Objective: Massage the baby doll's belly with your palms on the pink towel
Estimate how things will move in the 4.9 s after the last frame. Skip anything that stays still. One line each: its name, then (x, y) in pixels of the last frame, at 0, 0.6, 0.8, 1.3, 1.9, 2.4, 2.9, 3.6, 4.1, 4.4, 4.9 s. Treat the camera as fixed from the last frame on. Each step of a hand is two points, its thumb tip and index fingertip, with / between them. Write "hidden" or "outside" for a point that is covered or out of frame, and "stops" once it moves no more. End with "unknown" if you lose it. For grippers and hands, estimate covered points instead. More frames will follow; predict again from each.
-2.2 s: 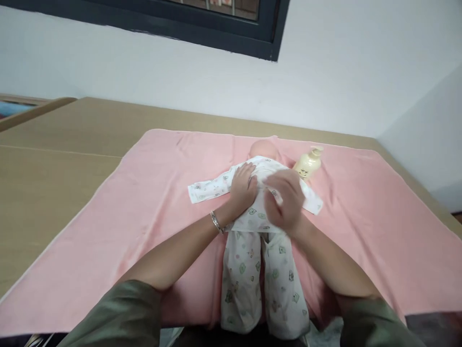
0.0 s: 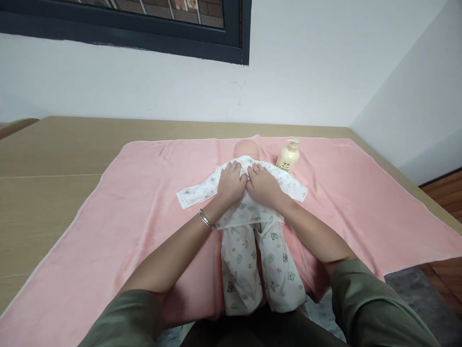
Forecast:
left hand: (243, 175)/(241, 165) (242, 173)/(240, 164) (243, 176)/(241, 166) (242, 174)/(239, 168) (243, 175)/(238, 176) (243, 175)/(239, 163) (243, 174)/(244, 165) stops
right hand: (249, 179)/(249, 166) (253, 175)/(248, 164) (256, 170)/(252, 160) (251, 179)/(248, 167) stops

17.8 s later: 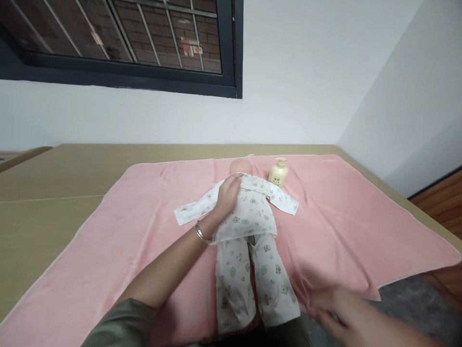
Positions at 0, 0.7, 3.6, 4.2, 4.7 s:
left hand: (239, 178)/(245, 175) (250, 150)/(264, 152) unknown

